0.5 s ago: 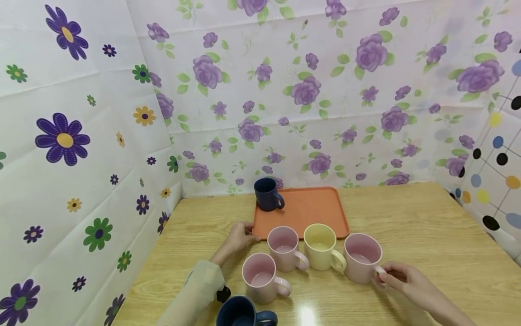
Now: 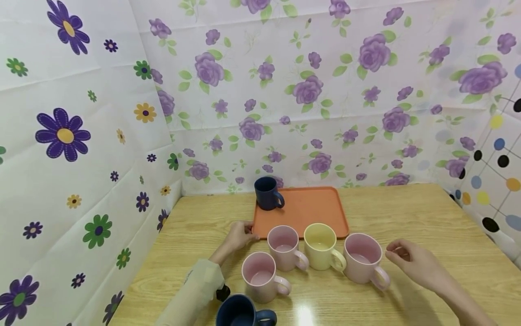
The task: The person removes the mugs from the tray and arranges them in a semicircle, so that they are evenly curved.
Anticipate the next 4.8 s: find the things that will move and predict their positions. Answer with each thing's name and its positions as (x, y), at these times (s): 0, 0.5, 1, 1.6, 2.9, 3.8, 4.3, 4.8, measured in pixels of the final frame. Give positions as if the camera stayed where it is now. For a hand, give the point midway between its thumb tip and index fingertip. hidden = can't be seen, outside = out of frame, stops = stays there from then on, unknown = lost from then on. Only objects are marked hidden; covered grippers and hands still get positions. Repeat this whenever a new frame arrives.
dark blue mug: (267, 194) (267, 194) (267, 194) (267, 194) (266, 193) (272, 190) (276, 188) (289, 197)
right hand: (378, 250) (364, 228) (336, 206) (305, 197) (274, 195) unknown

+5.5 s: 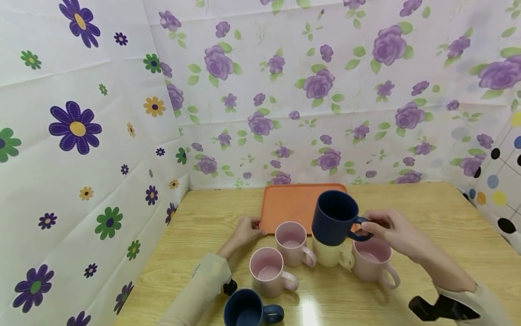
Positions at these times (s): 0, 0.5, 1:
dark blue mug: (335, 218) (362, 253) (391, 301)
right hand: (352, 225) (386, 258) (416, 302)

